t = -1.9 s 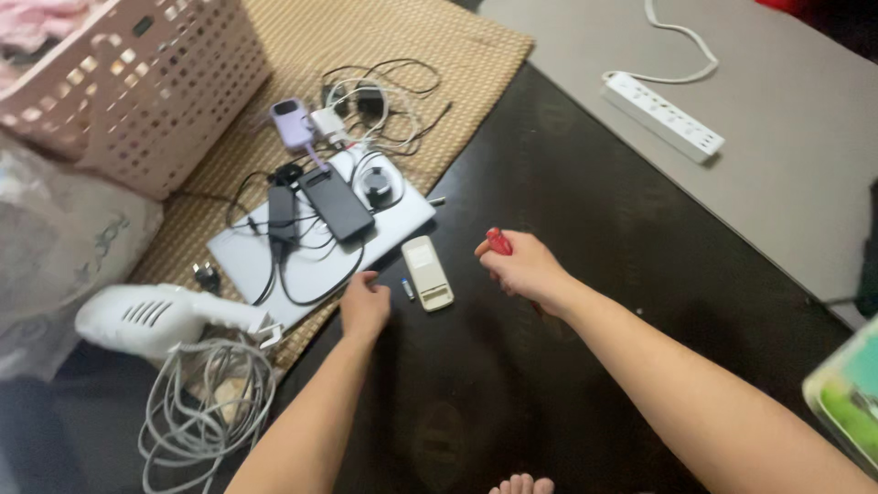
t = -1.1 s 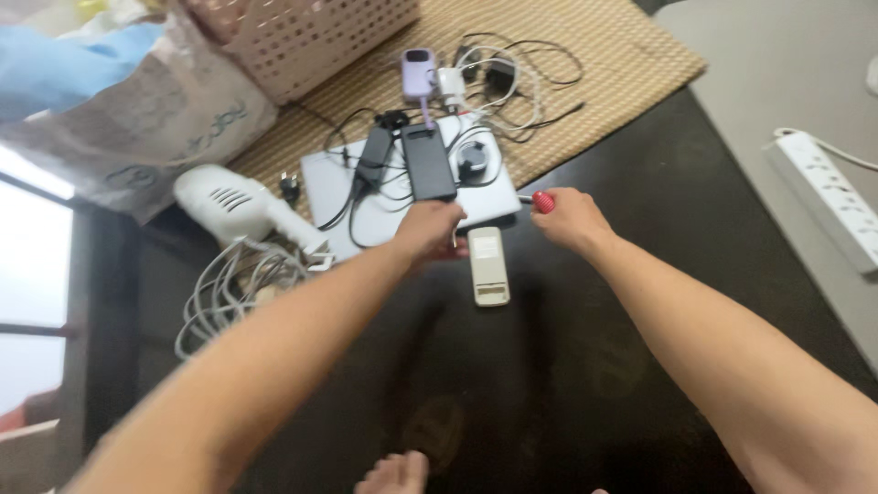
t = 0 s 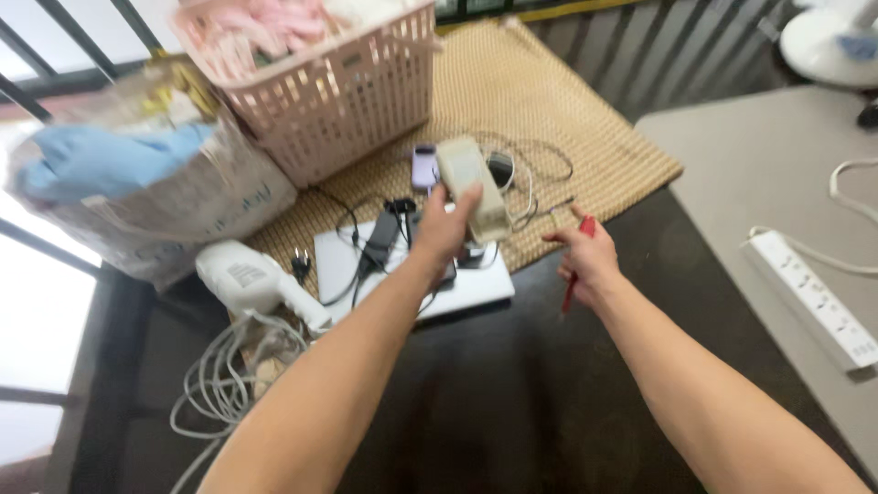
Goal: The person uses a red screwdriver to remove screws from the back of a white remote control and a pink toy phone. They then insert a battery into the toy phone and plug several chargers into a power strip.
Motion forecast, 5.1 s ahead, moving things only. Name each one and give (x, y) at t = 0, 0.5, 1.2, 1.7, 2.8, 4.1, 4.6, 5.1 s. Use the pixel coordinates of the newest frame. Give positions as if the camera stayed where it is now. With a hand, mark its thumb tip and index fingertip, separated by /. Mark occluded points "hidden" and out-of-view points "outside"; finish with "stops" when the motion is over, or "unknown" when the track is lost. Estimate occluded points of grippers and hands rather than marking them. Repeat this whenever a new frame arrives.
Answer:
red screwdriver: (579, 247) outside (652, 39) (671, 28) (629, 88) (574, 118) (604, 116) (634, 84)
white remote control: (472, 188) outside outside outside outside (505, 3) (500, 8) (495, 8)
blue and gold battery: (556, 220) outside (583, 5) (551, 37) (522, 59) (518, 72) (510, 70) (509, 74)
left hand: (474, 193)/(466, 188) outside outside/(524, 5) outside outside/(562, 19) (462, 25)/(538, 11) (462, 25)/(546, 33) (457, 33)/(491, 13)
right hand: (560, 237)/(571, 209) (569, 11)/outside (561, 37)/(588, 2) (568, 43)/(587, 19) (550, 49)/(585, 57) (510, 122)/(514, 124) (548, 97)/(544, 83) (566, 68)/(564, 51)

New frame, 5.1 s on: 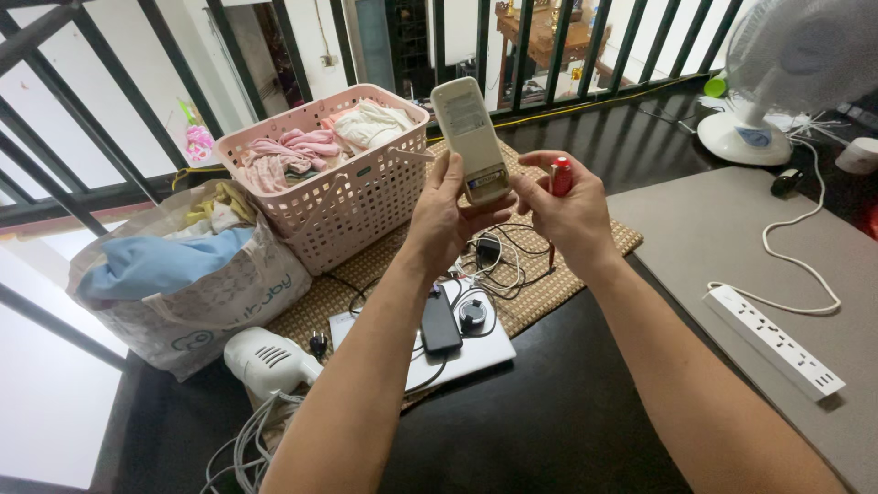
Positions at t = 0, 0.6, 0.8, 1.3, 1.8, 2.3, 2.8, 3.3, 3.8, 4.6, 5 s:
red screwdriver: (560, 182) (558, 179) (567, 181) (521, 199) (518, 191) (514, 193) (538, 189) (545, 179) (545, 181) (795, 242) outside
white remote control: (471, 140) (467, 141) (469, 139) (481, 136) (485, 137) (487, 139) (493, 143) (491, 142) (492, 153) (724, 207) outside
blue and gold battery: hidden (501, 182) (516, 175) hidden hidden hidden hidden (497, 195) (496, 204) (696, 264) outside
blue and gold battery: (484, 180) (477, 182) (483, 178) hidden hidden hidden (501, 190) (496, 185) (495, 194) (701, 253) outside
left hand: (451, 159)/(469, 145) (449, 159)/(462, 144) (451, 157)/(464, 142) (467, 161)/(477, 145) (480, 173)/(478, 149) (479, 176)/(480, 148) (486, 200)/(485, 143) (479, 172)/(486, 138) (478, 169)/(487, 145) (695, 198)/(733, 204) outside
right hand: (518, 176)/(517, 166) (519, 180)/(513, 177) (537, 169)/(527, 168) (491, 200)/(502, 186) (487, 199)/(490, 182) (481, 207)/(497, 183) (499, 198)/(508, 159) (517, 185)/(512, 156) (518, 177)/(510, 163) (760, 231)/(747, 231) outside

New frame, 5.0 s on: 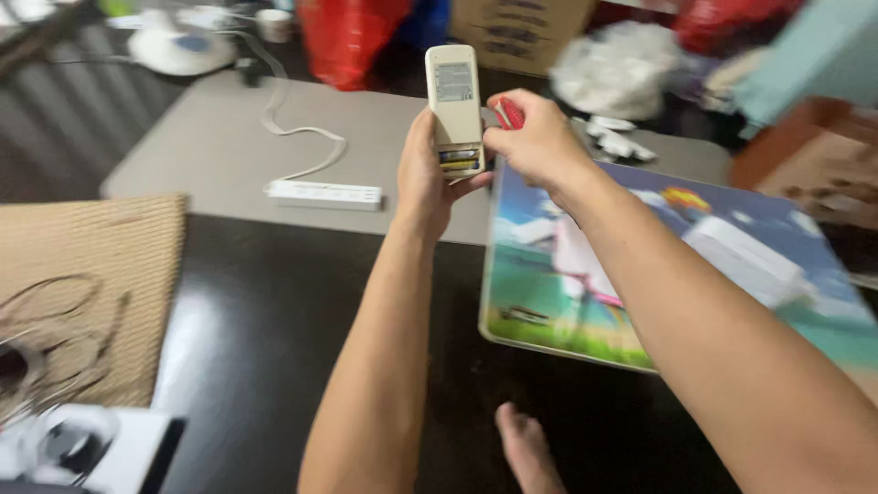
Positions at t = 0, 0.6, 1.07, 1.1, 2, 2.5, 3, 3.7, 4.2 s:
red screwdriver: (510, 115) (590, 179) (627, 197) (623, 202) (609, 165) (626, 157) (634, 242) (698, 202) (729, 188)
white remote control: (456, 111) (517, 153) (561, 161) (562, 161) (534, 172) (586, 160) (628, 152) (672, 121) (757, 94)
blue and gold battery: (460, 165) (501, 203) (533, 208) (533, 209) (509, 220) (555, 209) (597, 199) (648, 169) hidden
blue and gold battery: (460, 155) (501, 194) (533, 200) (534, 200) (510, 211) (555, 201) (598, 190) (648, 159) hidden
cream remote battery cover: hidden hidden hidden hidden (650, 279) (650, 279) (656, 270) (701, 183) (741, 147)
pink toy phone: (583, 258) (583, 258) (583, 258) (583, 258) (617, 194) (683, 200) stops
left hand: (425, 113)/(456, 104) (481, 151)/(493, 142) (521, 157)/(542, 168) (523, 158)/(543, 169) (498, 171)/(509, 176) (541, 160)/(559, 165) (584, 156)/(610, 159) (626, 125)/(656, 123) (690, 96)/(723, 90)
right hand: (490, 142)/(495, 122) (566, 191)/(565, 191) (613, 224)/(602, 204) (611, 232)/(599, 208) (599, 179)/(600, 165) (608, 170)/(614, 156) (642, 285)/(638, 255) (676, 208)/(684, 171) (708, 185)/(720, 153)

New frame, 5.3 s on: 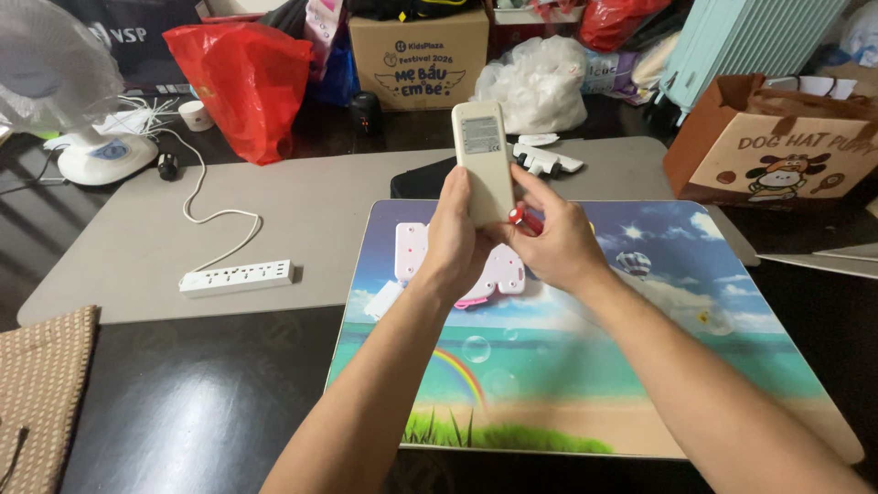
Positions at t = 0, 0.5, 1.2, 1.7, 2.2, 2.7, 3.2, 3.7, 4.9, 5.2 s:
red screwdriver: (525, 221) (538, 202) (639, 228) (616, 241) (536, 217) (515, 284) (484, 248) (479, 256) (486, 235) (477, 240)
white remote control: (483, 163) (495, 189) (596, 244) (576, 248) (572, 246) (565, 242) stops
pink toy phone: (477, 269) (477, 269) (455, 268) (469, 268) (462, 252) (463, 322) (412, 290) (405, 285) (453, 268) (451, 271)
red battery: hidden hidden hidden hidden hidden (495, 255) hidden hidden (454, 238) (451, 240)
left hand: (457, 171)/(488, 162) (501, 189)/(507, 183) (392, 231)/(380, 214) (419, 235)/(406, 225) (405, 216)/(409, 218) (394, 288)/(397, 279) (337, 250)/(349, 240) (333, 254)/(344, 248) (384, 234)/(394, 230) (386, 228)/(394, 229)
right hand: (492, 230)/(511, 163) (507, 197)/(514, 211) (618, 244)/(614, 238) (603, 259)/(609, 247) (512, 232)/(516, 220) (501, 313)/(496, 274) (485, 263)/(486, 246) (492, 263)/(483, 259) (468, 242)/(484, 232) (460, 251)/(470, 232)

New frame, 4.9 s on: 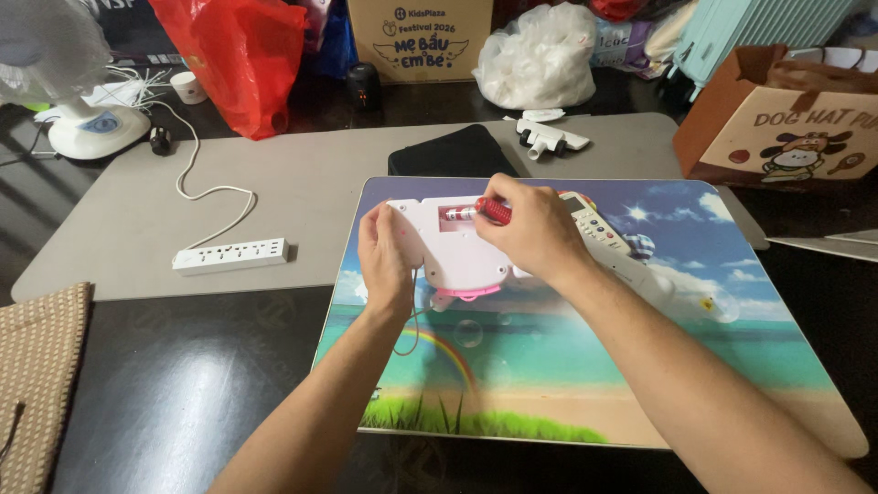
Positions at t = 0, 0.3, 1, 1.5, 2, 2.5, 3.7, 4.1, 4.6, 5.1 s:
red screwdriver: (494, 211) (485, 217) (519, 210) (521, 208) (487, 215) (464, 217) (471, 222) (483, 215) (491, 212) (497, 200)
pink toy phone: (458, 247) (456, 249) (465, 253) (462, 254) (415, 269) (440, 292) (462, 247) stops
red battery: (460, 214) (456, 217) (465, 223) (461, 223) (409, 240) (434, 260) hidden hidden hidden hidden
left hand: (384, 210)/(395, 205) (386, 204)/(395, 205) (389, 206)/(399, 204) (386, 206)/(396, 205) (336, 221)/(348, 225) (366, 235)/(377, 240) (394, 195)/(400, 197) (406, 195)/(410, 194) (414, 197)/(417, 192) (398, 198)/(403, 190)
right hand: (475, 218)/(492, 207) (466, 228)/(477, 207) (485, 224)/(498, 216) (485, 208)/(498, 218) (474, 220)/(474, 215) (450, 232)/(464, 225) (460, 227)/(452, 210) (463, 238)/(468, 196) (469, 240)/(469, 205) (464, 217)/(471, 193)

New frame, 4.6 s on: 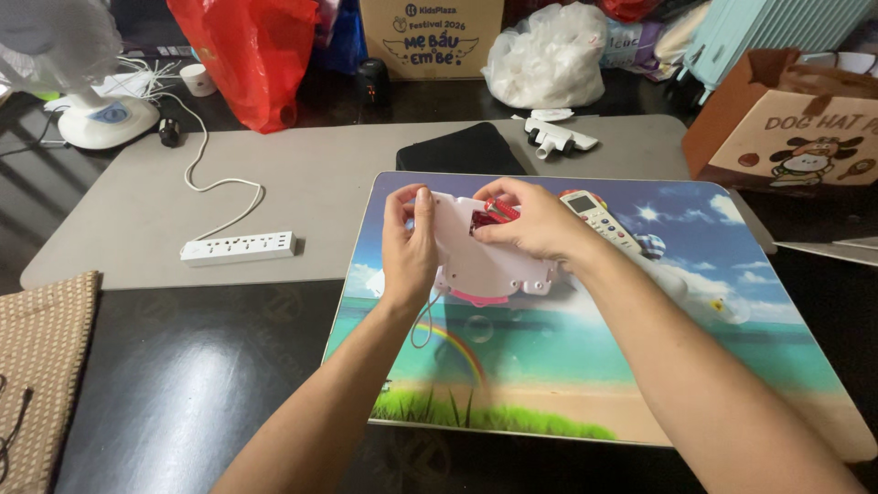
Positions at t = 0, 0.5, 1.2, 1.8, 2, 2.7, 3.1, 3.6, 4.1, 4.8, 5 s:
red screwdriver: (501, 211) (506, 200) (566, 194) (539, 230) (530, 240) (498, 260) (507, 262) (532, 275) (535, 307) (540, 292) (543, 289)
pink toy phone: (479, 251) (477, 245) (475, 187) (456, 250) (450, 262) (453, 275) (457, 286) (466, 322) (485, 337) stops
red battery: hidden hidden (476, 157) (446, 223) (448, 227) (456, 244) (461, 255) (469, 295) hidden hidden hidden
red battery: (480, 225) (472, 224) (475, 171) (450, 234) (446, 247) (455, 253) (461, 266) (469, 306) hidden hidden hidden
pale pink toy battery cover: hidden hidden hidden (412, 206) (440, 227) (440, 223) (437, 221) (456, 274) (475, 306) (484, 303) (485, 302)
left hand: (424, 195)/(427, 190) (408, 196)/(413, 187) (393, 225)/(377, 216) (402, 207)/(401, 190) (432, 225)/(439, 213) (436, 219)/(439, 205) (427, 213)/(435, 205) (449, 265)/(455, 254) (475, 304)/(475, 272) (464, 319)/(435, 257) (467, 319)/(438, 261)
right hand: (478, 239)/(478, 204) (474, 216)/(481, 193) (534, 181)/(546, 193) (502, 232)/(510, 227) (498, 253)/(493, 231) (481, 313)/(485, 219) (496, 298)/(485, 241) (522, 323)/(494, 269) (506, 321)/(496, 288) (517, 311)/(510, 291) (517, 308)/(511, 288)

